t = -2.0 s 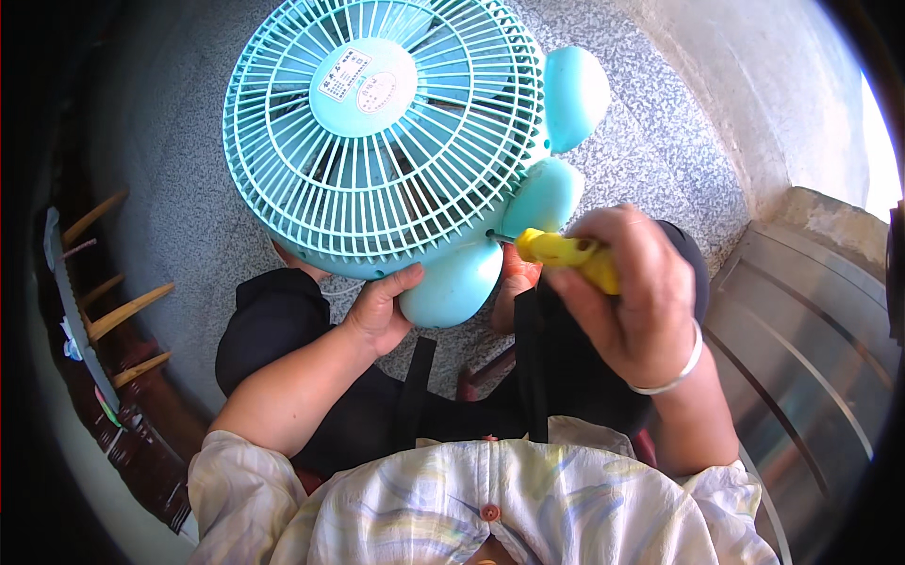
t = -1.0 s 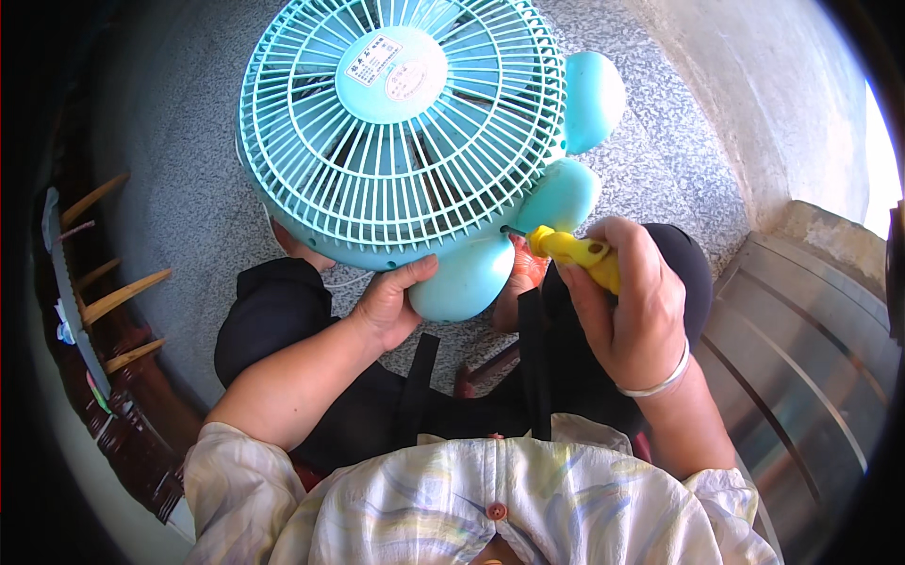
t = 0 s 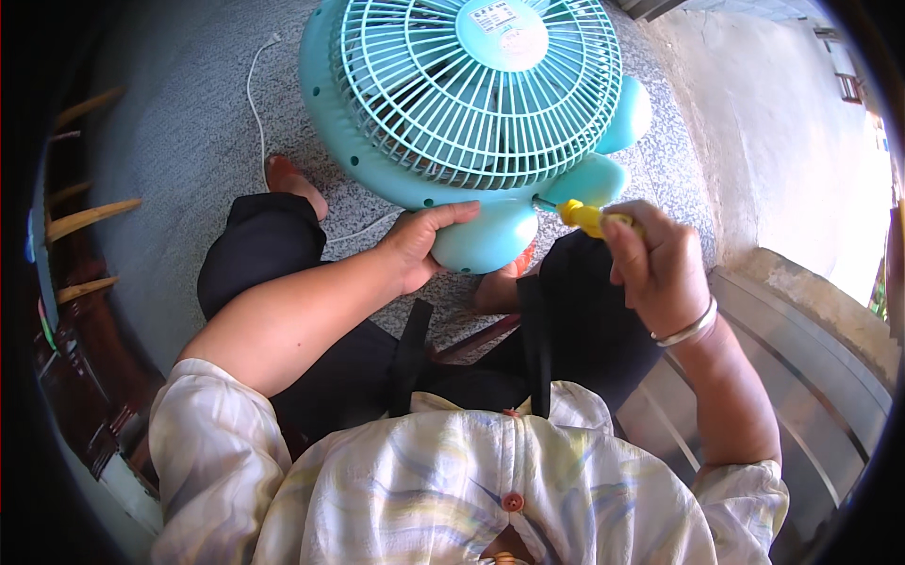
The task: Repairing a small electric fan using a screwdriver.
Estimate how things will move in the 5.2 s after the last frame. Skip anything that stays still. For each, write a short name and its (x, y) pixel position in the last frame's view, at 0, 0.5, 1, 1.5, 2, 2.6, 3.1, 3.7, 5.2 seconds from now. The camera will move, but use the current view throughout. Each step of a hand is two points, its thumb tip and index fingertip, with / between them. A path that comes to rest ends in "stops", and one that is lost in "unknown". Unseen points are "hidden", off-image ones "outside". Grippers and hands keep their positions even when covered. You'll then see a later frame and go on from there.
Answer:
yellow-handled screwdriver: (585, 218) (596, 224) (581, 225) (575, 225) (598, 209) (597, 198) (646, 226) (602, 214) (603, 194)
left hand: (476, 204)/(489, 205) (474, 199)/(491, 205) (473, 198)/(488, 202) (473, 198)/(485, 201) (485, 203)/(491, 199) (490, 204)/(494, 202) (472, 209)/(476, 204) (468, 207)/(470, 203) (489, 208)/(491, 202)
right hand: (611, 223)/(607, 223) (610, 230)/(604, 237) (608, 257)/(590, 228) (589, 264)/(591, 249) (616, 225)/(608, 199) (614, 218)/(617, 202) (670, 249)/(675, 233) (614, 233)/(629, 223) (613, 198)/(618, 178)

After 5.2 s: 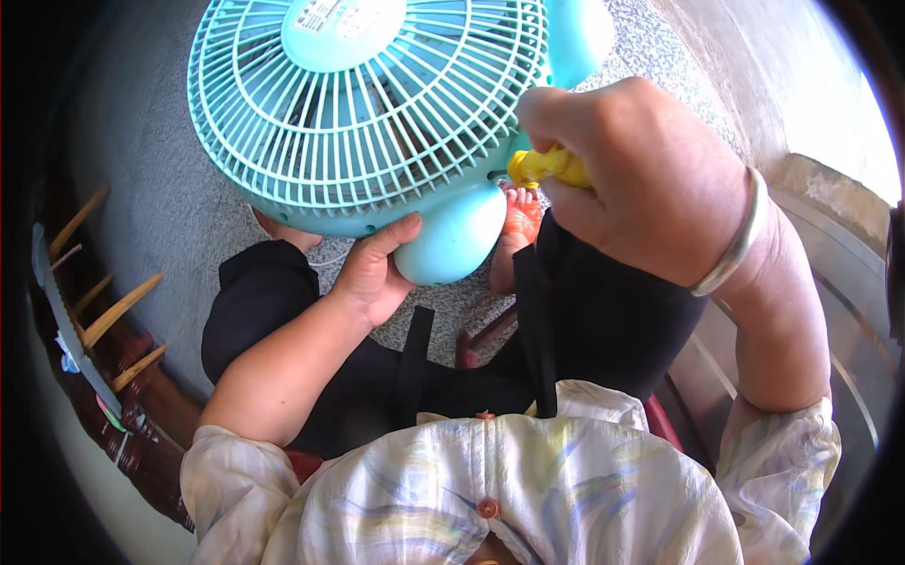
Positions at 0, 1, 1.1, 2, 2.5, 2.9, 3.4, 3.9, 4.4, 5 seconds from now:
turquoise electric fan: (375, 88) (378, 82) (376, 80) (391, 89) (387, 91) (382, 93) (387, 90) (387, 84) (390, 74) (381, 69)
yellow-handled screwdriver: (544, 167) (557, 172) (539, 169) (551, 172) (559, 152) (528, 157) (564, 145) (530, 166) (520, 176) (550, 180)
left hand: (424, 217)/(448, 194) (421, 210)/(449, 188) (422, 208)/(455, 193) (429, 191)/(453, 186) (428, 189)/(452, 184) (428, 191)/(452, 180) (436, 190)/(459, 182) (426, 186)/(444, 179) (420, 190)/(440, 184) (414, 197)/(445, 187)
right hand: (561, 168)/(560, 137) (545, 182)/(561, 156) (535, 161)/(561, 148) (580, 183)/(580, 172) (564, 120)/(572, 130) (553, 155)/(546, 136) (571, 124)/(594, 131) (575, 190)/(539, 146) (528, 220)/(520, 169) (536, 198)/(578, 173)

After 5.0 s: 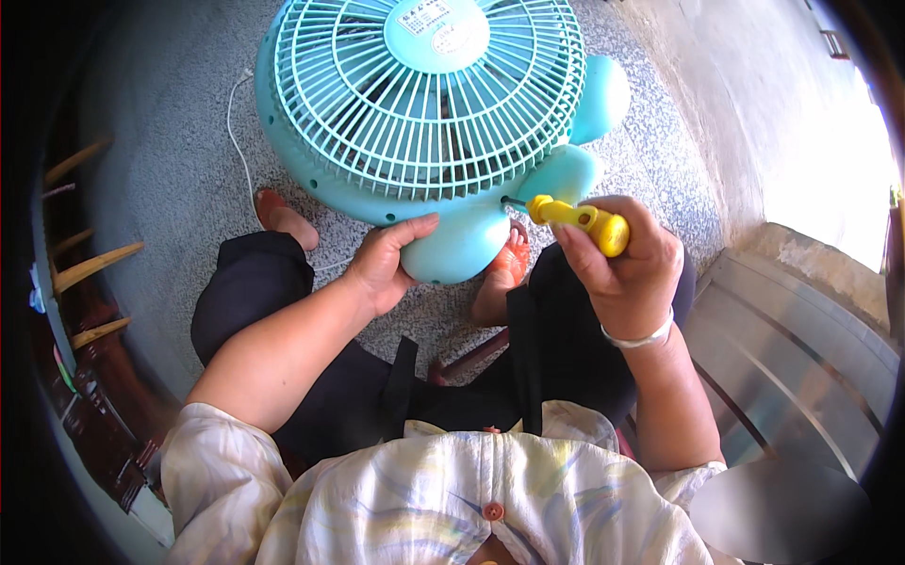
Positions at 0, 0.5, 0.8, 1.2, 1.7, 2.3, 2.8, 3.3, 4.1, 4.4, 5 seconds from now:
yellow-handled screwdriver: (568, 216) (540, 262) (542, 268) (547, 252) (548, 251) (554, 274) (543, 261) (549, 249) (544, 235) (551, 230) (540, 237)
left hand: (436, 215)/(459, 213) (421, 224)/(436, 215) (417, 228)/(427, 217) (417, 228)/(428, 217) (420, 226)/(434, 217) (416, 227)/(426, 216) (417, 225)/(427, 216) (420, 226)/(433, 217) (431, 218)/(451, 216) (426, 214)/(453, 214) (438, 212)/(452, 211)
right hand: (555, 228)/(590, 214) (532, 290)/(564, 276) (537, 299)/(566, 283) (536, 275)/(576, 268) (530, 275)/(566, 254) (546, 312)/(572, 284) (535, 289)/(558, 268) (542, 272)/(570, 254) (549, 259)/(562, 237) (543, 251)/(563, 234) (564, 270)/(557, 254)

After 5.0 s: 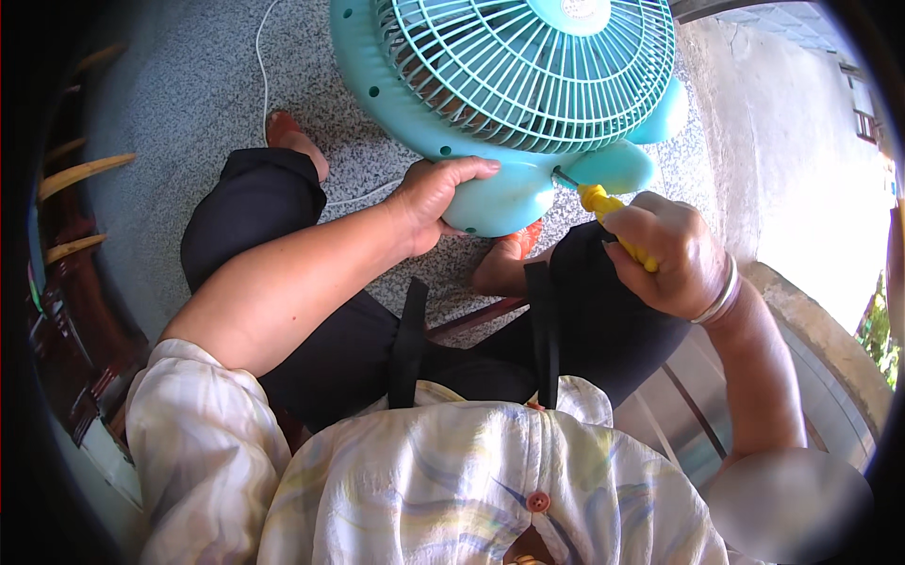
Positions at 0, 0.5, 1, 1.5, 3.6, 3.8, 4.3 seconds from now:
yellow-handled screwdriver: (605, 210) (612, 194) (613, 194) (617, 186) (628, 198) (609, 192) (614, 198)
left hand: (494, 164)/(497, 169) (495, 163)/(492, 164) (504, 164)/(498, 166) (506, 166)/(499, 168) (512, 168)/(502, 170) stops
right hand: (619, 247)/(619, 229) (619, 197)/(631, 217) (626, 212)/(622, 173) (632, 190)/(623, 164) (642, 189)/(648, 189) (634, 203)/(633, 191) (638, 211)/(631, 192)

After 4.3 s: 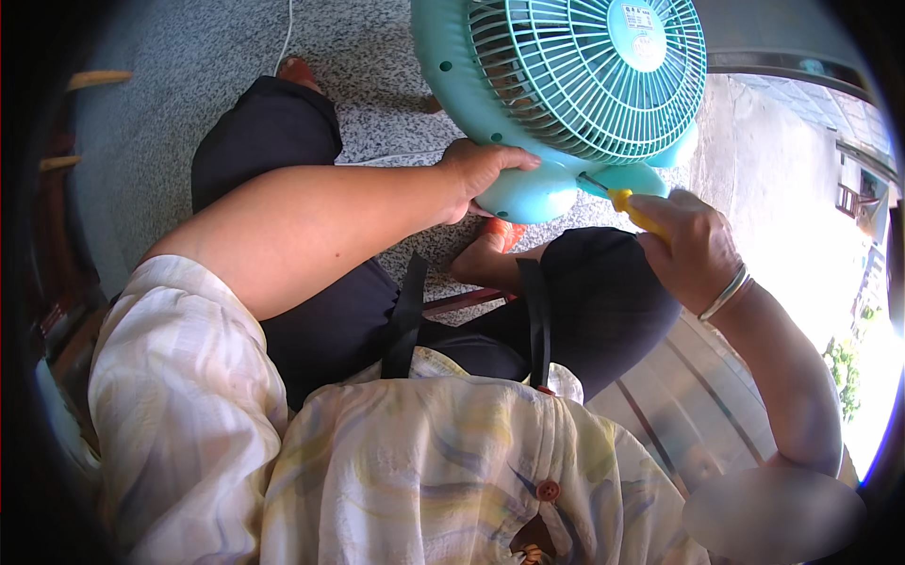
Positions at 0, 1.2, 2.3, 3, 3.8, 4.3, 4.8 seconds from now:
turquoise electric fan: (564, 79) (565, 80) (554, 60) (555, 55) (558, 54) (530, 34) (548, 47)
yellow-handled screwdriver: (629, 206) (641, 201) (640, 193) (641, 212) (665, 258) (663, 256) (673, 210)
left hand: (542, 163)/(525, 163) (546, 162)/(530, 161) (517, 152)/(511, 159) (518, 152)/(508, 157) (489, 146)/(473, 144) outside (432, 60)/(427, 51)
right hand: (649, 222)/(645, 205) (654, 209)/(659, 190) (649, 211)/(645, 196) (645, 227)/(647, 205) (670, 287)/(677, 265) (671, 284)/(677, 267) (679, 230)/(682, 220)

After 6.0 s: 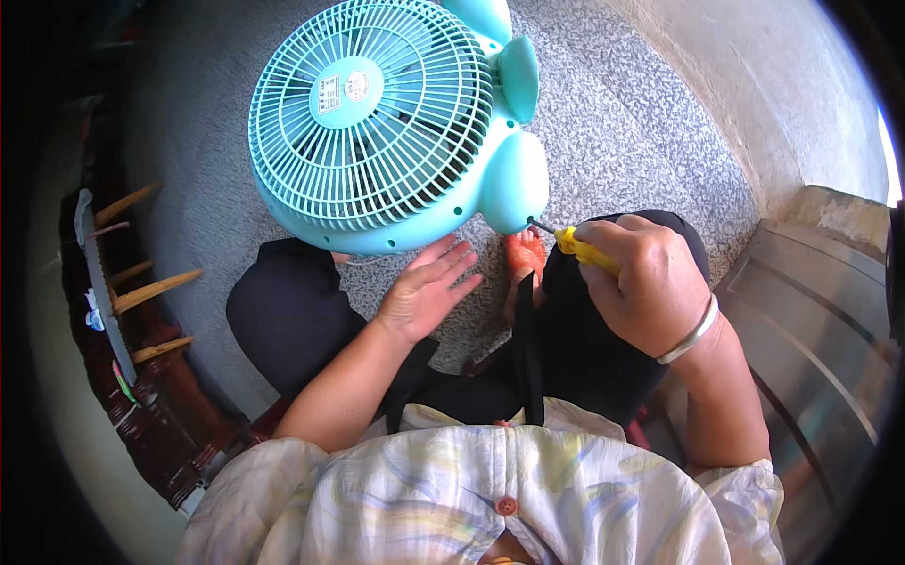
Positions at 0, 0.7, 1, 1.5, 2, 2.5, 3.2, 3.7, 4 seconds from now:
yellow-handled screwdriver: (577, 246) (576, 215) (587, 236) (600, 259) (569, 240) (561, 221) (554, 245) (564, 229) (558, 219)
left hand: (435, 255)/(454, 229) (488, 183)/(509, 166) (482, 178)/(506, 168) (484, 186)/(508, 172) (483, 187)/(510, 173) (485, 179)/(505, 166) stops
right hand: (598, 267)/(595, 246) (559, 230)/(593, 225) (583, 260)/(618, 251) (610, 290)/(627, 257) (570, 260)/(595, 243) (559, 229)/(596, 229) (560, 263)/(570, 243) (560, 250)/(590, 236) (563, 241)/(579, 221)

